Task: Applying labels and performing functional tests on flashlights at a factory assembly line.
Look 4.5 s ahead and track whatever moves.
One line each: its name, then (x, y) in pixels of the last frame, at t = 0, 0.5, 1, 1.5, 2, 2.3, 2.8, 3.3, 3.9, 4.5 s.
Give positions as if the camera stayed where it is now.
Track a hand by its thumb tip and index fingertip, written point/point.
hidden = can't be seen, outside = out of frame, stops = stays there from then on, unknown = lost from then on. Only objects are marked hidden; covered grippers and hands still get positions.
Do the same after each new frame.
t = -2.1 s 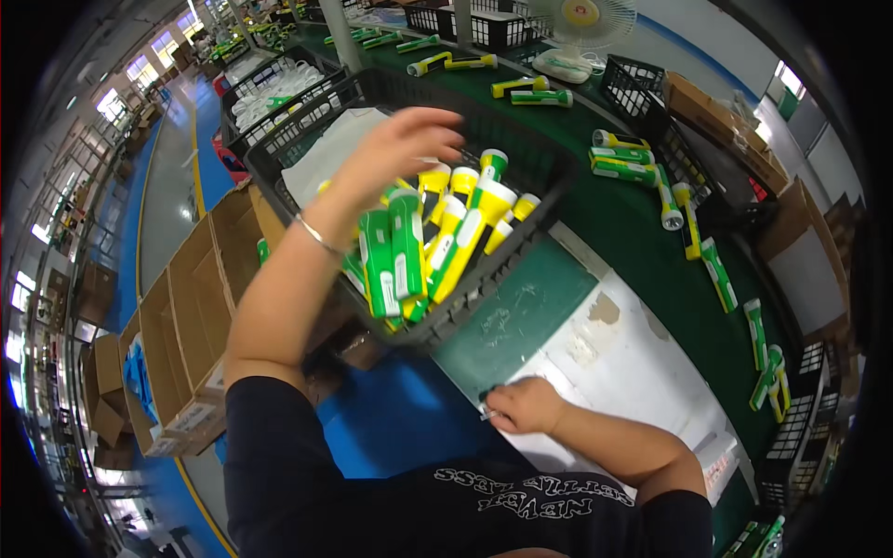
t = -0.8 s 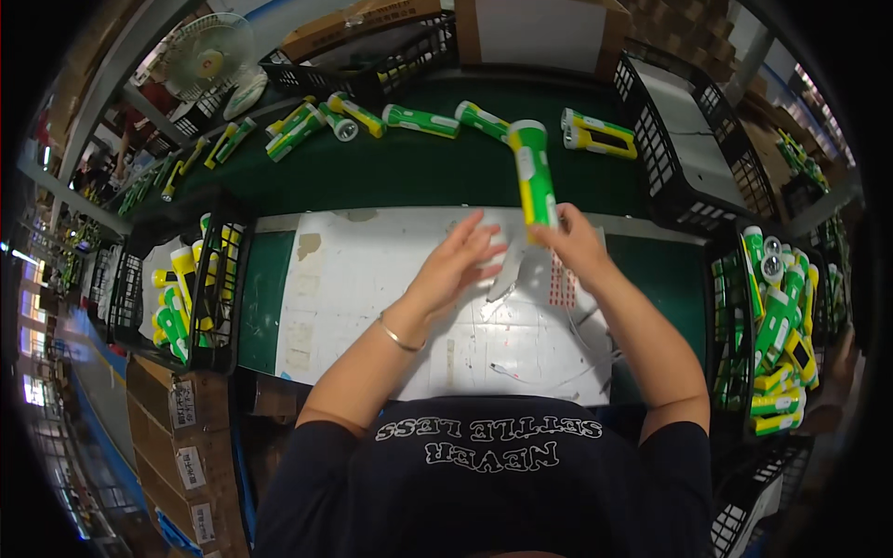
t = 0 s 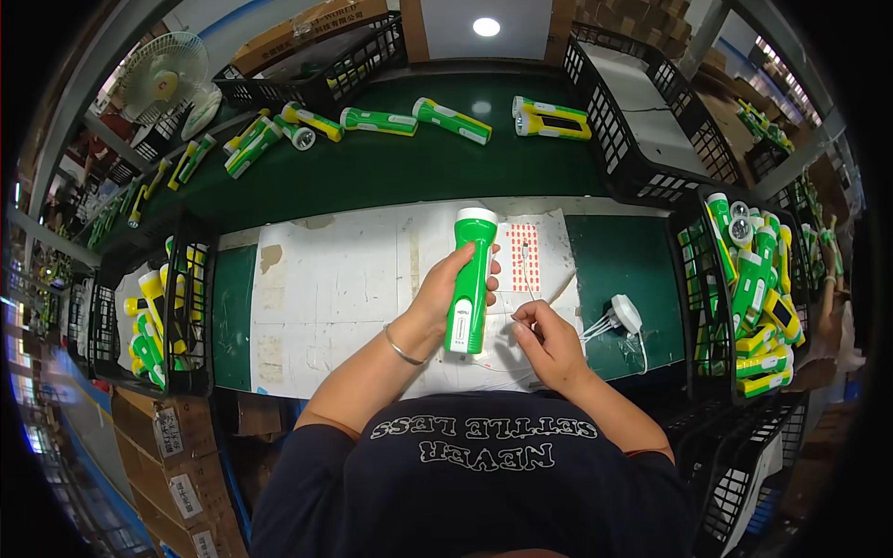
green and yellow flashlight: (470, 282) (475, 285) (452, 291) (473, 298) (460, 305) (462, 297) (464, 289) (469, 285) (474, 283) (478, 289)
left hand: (470, 245)/(494, 251) (484, 257)/(494, 260) (427, 246)/(474, 268) (482, 312)/(477, 269) (453, 343)/(457, 303) (471, 329)/(458, 284) (473, 318)/(457, 272) (481, 311)/(462, 271) (479, 311)/(461, 265) (486, 316)/(466, 270)
right hand: (517, 330)/(520, 321) (494, 315)/(496, 311) (463, 348)/(499, 341) (507, 307)/(501, 253) (509, 303)/(508, 258) (521, 266)/(538, 257) (524, 261)/(534, 253) (515, 274)/(511, 268) (504, 288)/(502, 292) (503, 294)/(502, 296)

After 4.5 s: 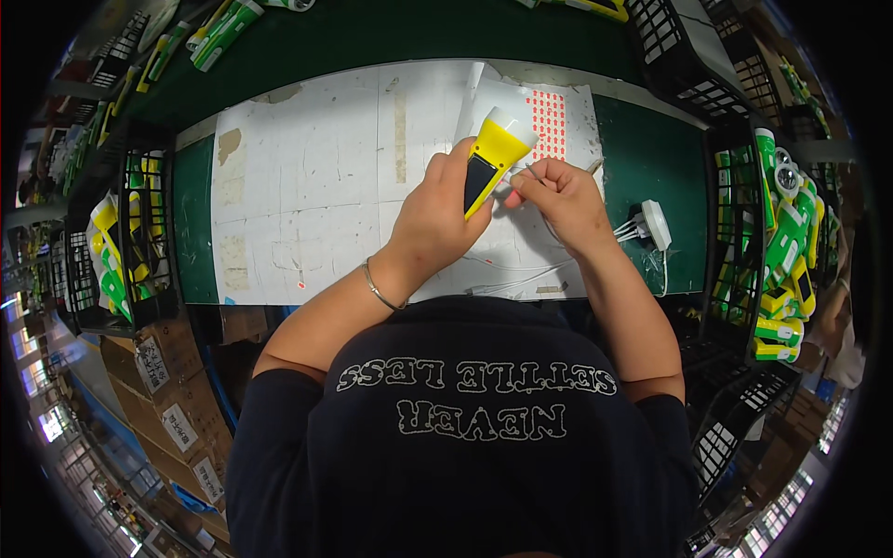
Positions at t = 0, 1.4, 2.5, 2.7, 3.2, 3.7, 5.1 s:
green and yellow flashlight: (483, 174) (506, 184) (507, 169) (465, 140) (513, 133) (815, 250) (800, 268)
green and yellow flashlight: outside outside outside outside outside outside (485, 121)
white charging cable: (555, 223) hidden hidden hidden hidden (533, 232) (533, 232)
left hand: (490, 208)/(467, 148) (508, 242)/(512, 154) (461, 159)/(505, 148) (446, 157)/(465, 118) (498, 191)/(502, 121) (471, 172)/(491, 151) (471, 74)/(509, 83)
right hand: (513, 183)/(512, 185) (495, 227)/(504, 164) (505, 220)/(554, 153) (516, 212)/(555, 153) (545, 206)/(575, 155) (806, 264)/(811, 277) (483, 201)/(490, 183)

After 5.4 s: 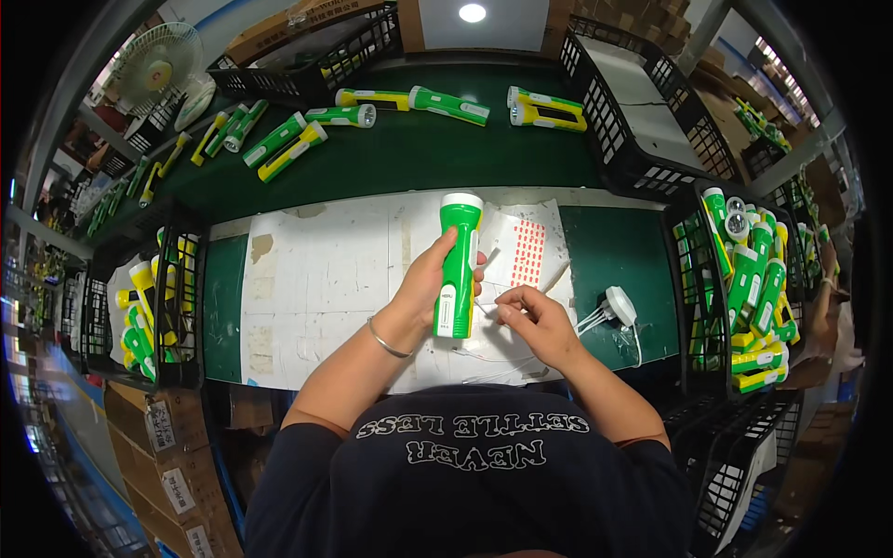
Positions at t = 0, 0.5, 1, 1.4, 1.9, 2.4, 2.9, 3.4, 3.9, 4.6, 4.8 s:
green and yellow flashlight: (456, 266) (469, 262) (457, 258) (468, 285) (477, 297) (469, 296) (445, 310) (466, 298) (470, 292) (437, 275) (424, 284)
left hand: (447, 228)/(471, 243) (468, 238)/(478, 245) (424, 225)/(465, 246) (469, 260)/(480, 257) (460, 317)/(473, 276) (418, 334)/(425, 298) (460, 332)/(446, 289) (475, 328)/(457, 273) (470, 322)/(460, 271) (440, 286)/(446, 257) (398, 262)/(462, 261)
right hand: (499, 314)/(496, 308) (507, 295)/(508, 289) (466, 397)/(480, 387) (481, 303)/(515, 313) (508, 314)/(509, 265) (510, 309)/(510, 260) (476, 299)/(486, 282) (494, 299)/(495, 305) (493, 304)/(496, 310) (496, 308)/(503, 306) (493, 303)/(499, 295)

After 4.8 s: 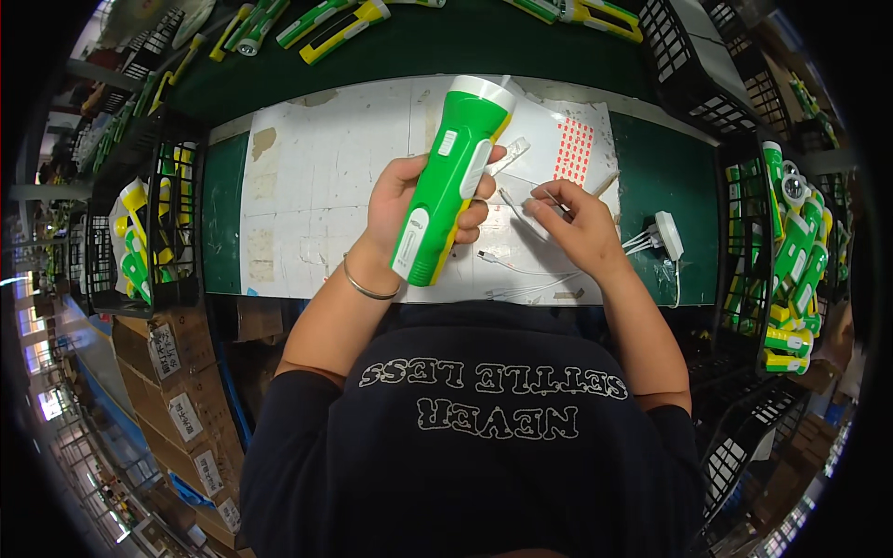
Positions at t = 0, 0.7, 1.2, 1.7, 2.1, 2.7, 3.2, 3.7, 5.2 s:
green and yellow flashlight: (449, 181) (517, 216) (478, 178) (469, 165) (476, 167) (451, 139) (501, 165) (608, 132) (814, 253)
left hand: (421, 147)/(500, 152) (513, 251)/(519, 178) (499, 235)/(503, 155) (424, 145)/(467, 123) (479, 169)/(486, 136) (442, 162)/(448, 113) (503, 202)/(502, 146) (448, 151)/(464, 128) (489, 165)/(499, 151)
right hand: (531, 209)/(538, 201) (532, 222)/(532, 198) (546, 231)/(527, 196) (549, 242)/(526, 192) (531, 233)/(522, 201) (532, 289)/(534, 282) (512, 234)/(539, 206) (613, 234)/(645, 172) (812, 242)/(828, 284)

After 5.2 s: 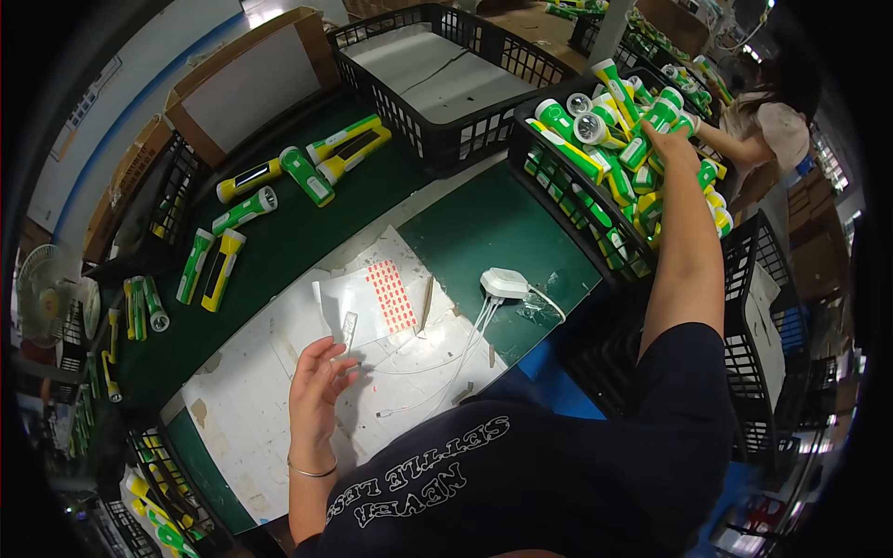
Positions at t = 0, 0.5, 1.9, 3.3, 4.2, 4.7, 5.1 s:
green and yellow flashlight: (307, 176) (307, 176) (356, 347) (348, 357) (353, 364) (351, 361) (358, 356)
left hand: (324, 364)/(329, 342) (336, 355)/(342, 334) (307, 336)/(343, 333) (318, 353)/(326, 336) (355, 425)/(336, 381) (367, 405)/(330, 356) (377, 400)/(338, 352)
right hand: (642, 124)/(687, 129) (470, 95)/(484, 69) (392, 377)/(381, 340) (358, 353)/(390, 351) (372, 372)/(353, 338) (378, 355)/(379, 354) (380, 355)/(385, 354)

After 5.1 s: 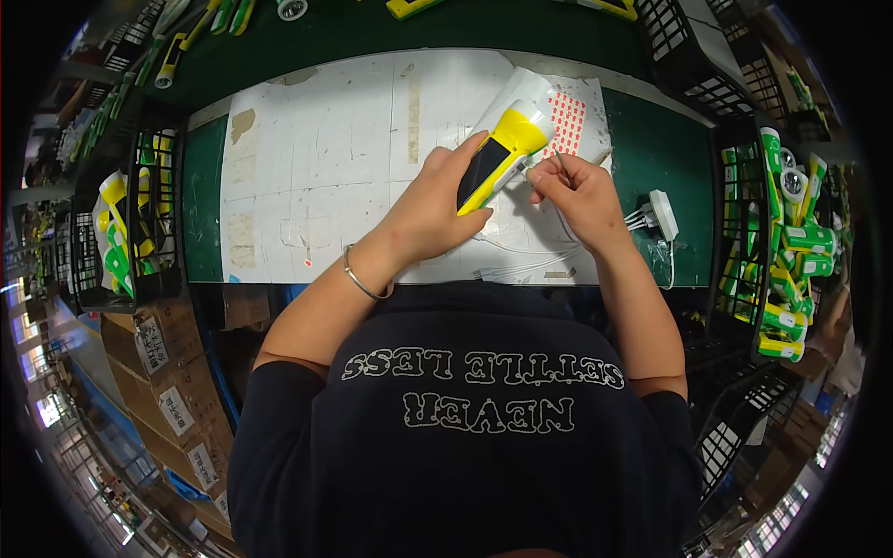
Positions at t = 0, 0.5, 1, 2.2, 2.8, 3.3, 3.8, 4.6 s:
green and yellow flashlight: (495, 162) (448, 137) (457, 145) (503, 154) (799, 228) (790, 233) stops
green and yellow flashlight: (600, 6) (600, 6) (600, 6) (600, 6) (600, 6) (600, 6) outside (483, 162)
white charging cable: (564, 223) (568, 231) (526, 220) (526, 220) (526, 220) (526, 220) hidden hidden
left hand: (486, 218)/(485, 141) (441, 140)/(426, 101) (417, 123)/(472, 136) (518, 223)/(505, 150) (488, 173)/(494, 138) (472, 152)/(478, 126) (447, 129)/(455, 108) (480, 115)/(507, 136)
right hand: (529, 178)/(529, 181) (530, 199)/(533, 205) (519, 203)/(518, 204) (505, 224)/(515, 179) (777, 250)/(782, 279) (610, 29)/(624, 17) outside (553, 172)/(536, 169)

